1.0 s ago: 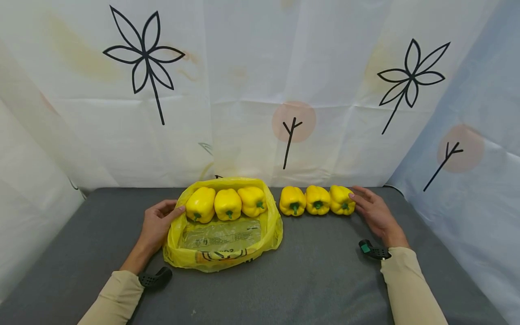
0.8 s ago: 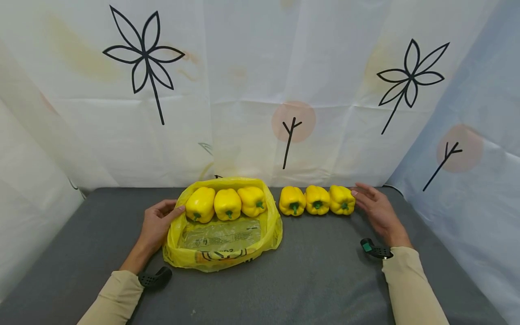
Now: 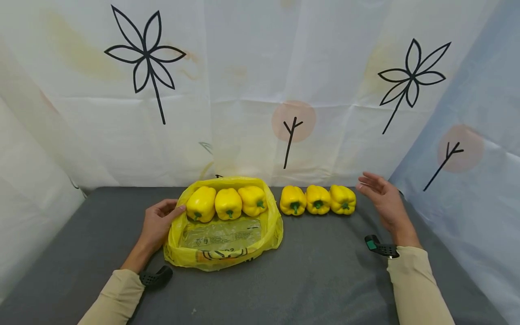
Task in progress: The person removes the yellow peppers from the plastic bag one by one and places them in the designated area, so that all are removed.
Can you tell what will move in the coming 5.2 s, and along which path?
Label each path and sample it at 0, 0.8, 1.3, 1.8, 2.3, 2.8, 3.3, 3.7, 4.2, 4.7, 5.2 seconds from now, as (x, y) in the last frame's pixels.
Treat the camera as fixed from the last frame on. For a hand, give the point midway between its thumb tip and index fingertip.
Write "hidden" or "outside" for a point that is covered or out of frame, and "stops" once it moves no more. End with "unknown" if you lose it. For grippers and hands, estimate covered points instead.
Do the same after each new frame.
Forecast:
right hand: (361, 177) (333, 176) (310, 176) (285, 181) (261, 183) (250, 185) (249, 190) (248, 196) (247, 200) (248, 201) (250, 197)

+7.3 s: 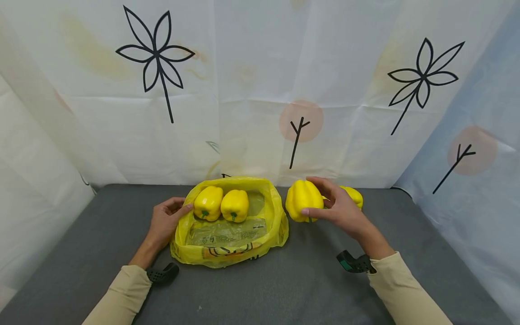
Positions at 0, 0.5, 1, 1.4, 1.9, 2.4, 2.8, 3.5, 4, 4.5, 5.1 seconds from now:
yellow bell pepper: (304, 201) (306, 221) (305, 232) stops
right hand: (304, 194) (305, 213) (303, 223) (303, 223) (302, 221) (302, 221) (302, 221) (305, 220) (313, 213) (312, 204) (298, 192)

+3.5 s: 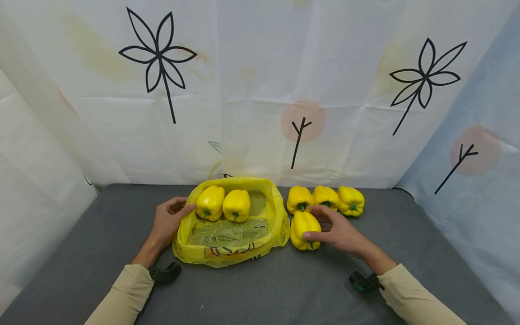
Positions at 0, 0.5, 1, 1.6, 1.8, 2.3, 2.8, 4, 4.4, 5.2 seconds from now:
right hand: (306, 220) (314, 213) (314, 204) (300, 192) (294, 189) (274, 182) (255, 180) (234, 195) stops

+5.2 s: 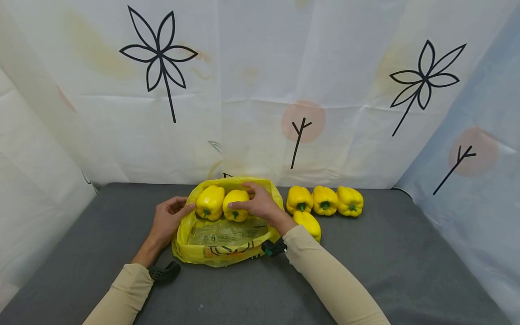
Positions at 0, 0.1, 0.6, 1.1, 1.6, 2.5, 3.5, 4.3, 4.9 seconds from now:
yellow bell pepper: (236, 206) (236, 206) (236, 206) (235, 205) (236, 201) (254, 201) (294, 200) (327, 204) (340, 217)
right hand: (234, 194) (234, 195) (233, 197) (232, 198) (233, 193) (251, 195) (292, 194) (326, 198) (341, 210)

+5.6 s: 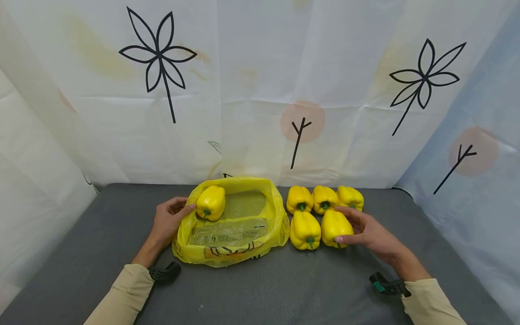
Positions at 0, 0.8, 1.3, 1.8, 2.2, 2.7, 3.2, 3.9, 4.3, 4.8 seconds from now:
right hand: (335, 222) (331, 222) (331, 222) (333, 220) (337, 217) (342, 211) (340, 206) (320, 206) (305, 206) (280, 201)

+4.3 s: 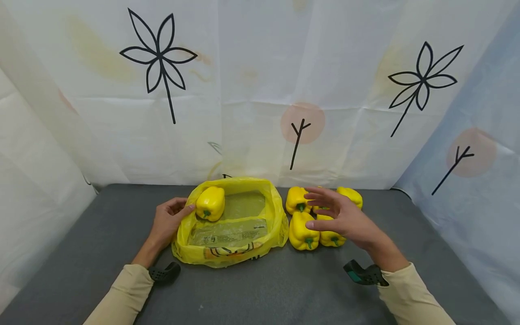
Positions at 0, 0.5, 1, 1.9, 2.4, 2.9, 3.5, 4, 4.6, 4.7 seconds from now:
right hand: (305, 206) (280, 202) (259, 193) (226, 186) (216, 191) (210, 194) (209, 196) (209, 199) (211, 194) (211, 192)

